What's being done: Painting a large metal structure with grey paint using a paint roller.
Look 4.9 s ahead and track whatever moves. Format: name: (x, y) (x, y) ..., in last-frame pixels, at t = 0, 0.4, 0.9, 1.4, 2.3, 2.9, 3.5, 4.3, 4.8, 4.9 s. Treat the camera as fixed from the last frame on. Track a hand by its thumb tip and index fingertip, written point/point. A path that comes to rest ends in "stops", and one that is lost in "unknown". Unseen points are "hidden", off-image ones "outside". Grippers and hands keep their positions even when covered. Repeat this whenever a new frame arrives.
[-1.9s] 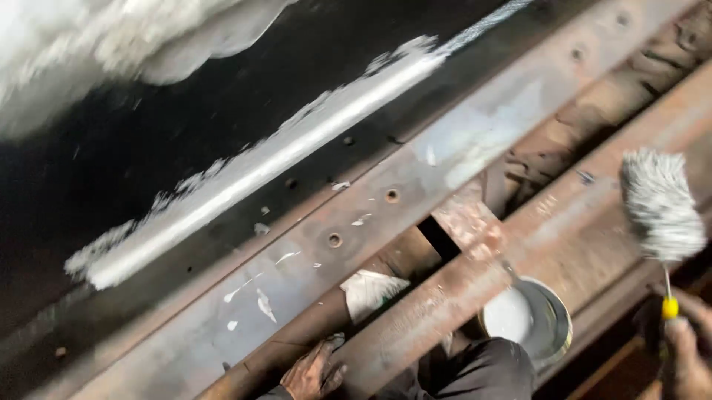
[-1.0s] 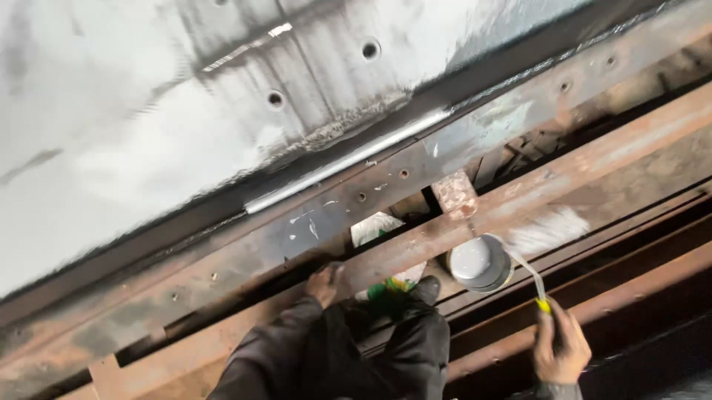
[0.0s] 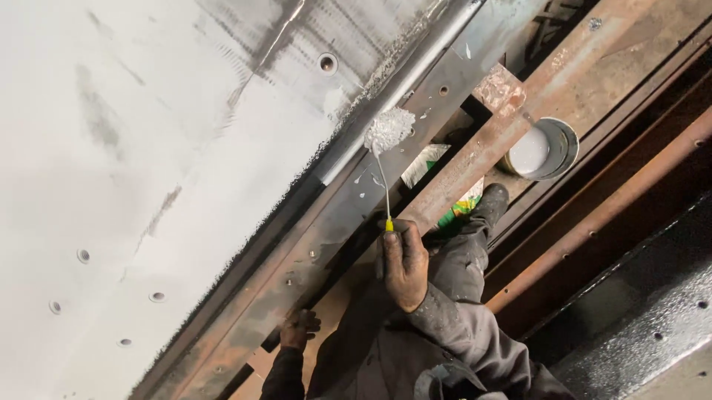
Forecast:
paint roller with yellow handle: (385, 183) (369, 163) (436, 72) (375, 158) (397, 111) (378, 137) (389, 130) (375, 178) (448, 175) (460, 176)
left hand: (307, 310)/(315, 315) (302, 313)/(310, 316) (308, 310)/(316, 314) (312, 310)/(316, 312) (312, 316)/(316, 317) (312, 308)/(318, 308) (313, 311)/(318, 311) (311, 307)/(318, 312) (348, 229)/(343, 223) (356, 183)/(351, 174)
right hand: (391, 234)/(384, 228) (373, 210)/(367, 204) (427, 130)/(408, 132) (376, 204)/(367, 200) (389, 161)/(376, 164) (372, 185)/(360, 189) (384, 174)/(370, 175) (386, 223)/(372, 224) (451, 215)/(425, 212) (463, 219)/(435, 215)

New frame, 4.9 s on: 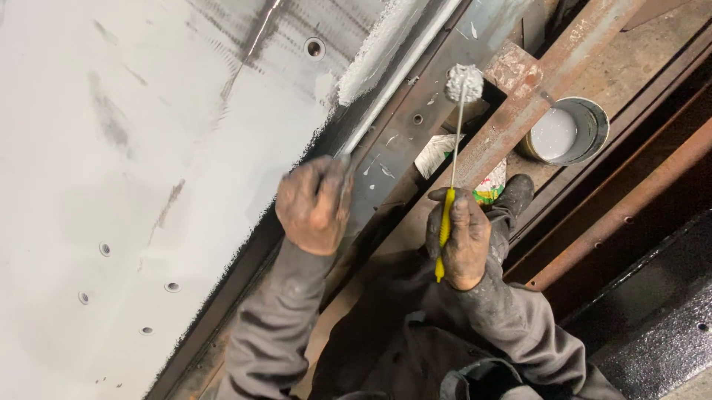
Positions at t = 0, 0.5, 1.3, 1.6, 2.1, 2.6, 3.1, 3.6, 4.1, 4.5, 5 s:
paint roller with yellow handle: (456, 156) (501, 169) (432, 175) (375, 168) (425, 64) (409, 172) (678, 120) outside outside outside outside
left hand: (350, 168)/(342, 159) (354, 104)/(344, 97) (308, 318)/(298, 320) (310, 353)/(308, 355) (308, 330)/(312, 337) (317, 281)/(315, 284) (454, 195)/(450, 185) outside outside outside outside
right hand: (461, 200)/(434, 197) (479, 213)/(475, 207) (433, 218)/(423, 210) (380, 212)/(371, 207) (415, 115)/(392, 119) (426, 221)/(412, 221) (659, 162)/(637, 150) outside outside outside outside

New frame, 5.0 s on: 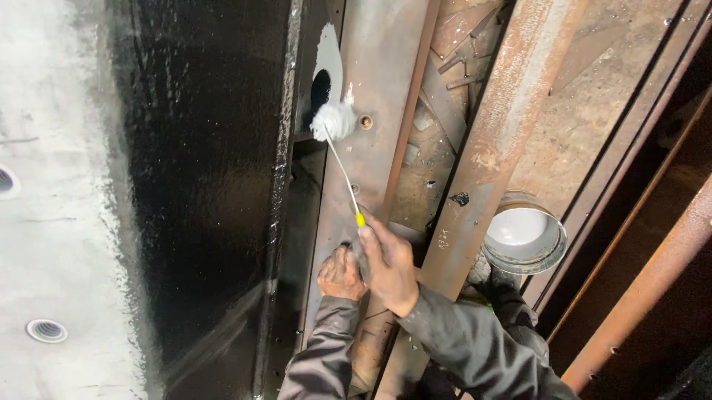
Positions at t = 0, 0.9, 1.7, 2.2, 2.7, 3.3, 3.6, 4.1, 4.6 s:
paint roller with yellow handle: (347, 180) (344, 155) (359, 182) (354, 128) (371, 114) (417, 234) (451, 270) (569, 277) (605, 283)
left hand: (363, 262)/(352, 250) (370, 259)/(355, 251) (367, 257)/(356, 245) (367, 254)/(357, 247) stops
right hand: (364, 230)/(361, 209) (360, 209)/(350, 205) (375, 235)/(361, 218) (367, 189)/(363, 177) (385, 179)/(374, 172) (434, 282)/(411, 261) (477, 328)/(454, 304) (576, 323)/(560, 300) (599, 333)/(600, 309)

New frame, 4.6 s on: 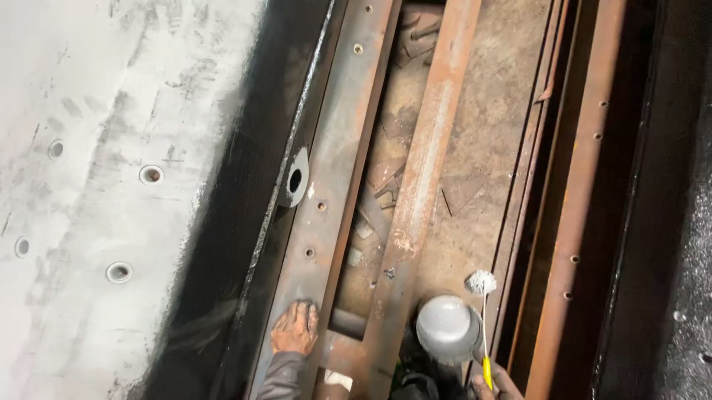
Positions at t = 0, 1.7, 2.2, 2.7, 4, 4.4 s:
paint roller with yellow handle: (485, 331) hidden hidden (597, 128) (547, 236) (545, 244)

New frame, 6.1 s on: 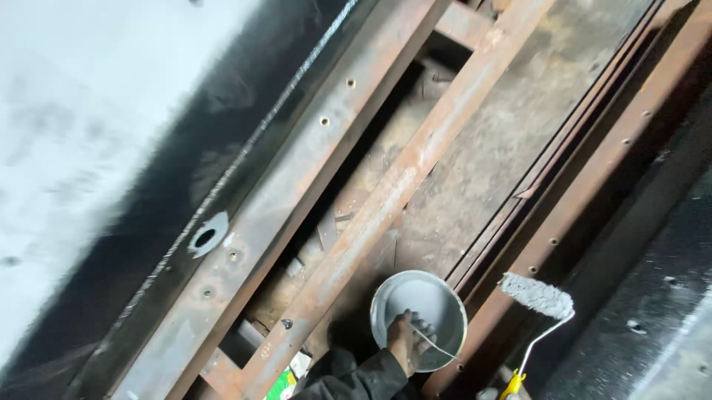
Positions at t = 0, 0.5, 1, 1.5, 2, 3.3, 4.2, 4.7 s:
metal bucket of grey paint: (418, 321) (480, 236) (513, 68) outside outside outside outside outside
left hand: (407, 312)/(417, 316) (508, 222)/(509, 214) (548, 14)/(551, 17) outside outside outside outside outside

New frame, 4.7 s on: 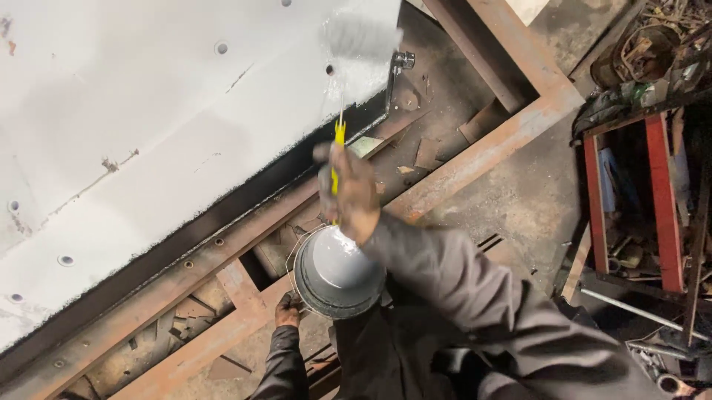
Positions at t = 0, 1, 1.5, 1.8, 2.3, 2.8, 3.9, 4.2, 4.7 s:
paint roller with yellow handle: (342, 106) (422, 192) (347, 262) (331, 260) (326, 259) (344, 264) (369, 259) (371, 252) (373, 252)
metal bucket of grey paint: (339, 272) (348, 267) (355, 258) (347, 252) (345, 254) (357, 245) (341, 266) stops
left hand: (292, 290)/(300, 286) (304, 289)/(307, 286) (332, 303)/(325, 296) (337, 302)/(333, 299) (337, 302)/(335, 300) (350, 299)/(337, 294) (326, 320)/(327, 317) stops
right hand: (338, 143)/(318, 155) (454, 261)/(438, 240) (374, 256)/(371, 254) (347, 273)/(353, 271) (350, 267)/(354, 265) (390, 247)/(378, 244) (410, 237)/(396, 237) stops

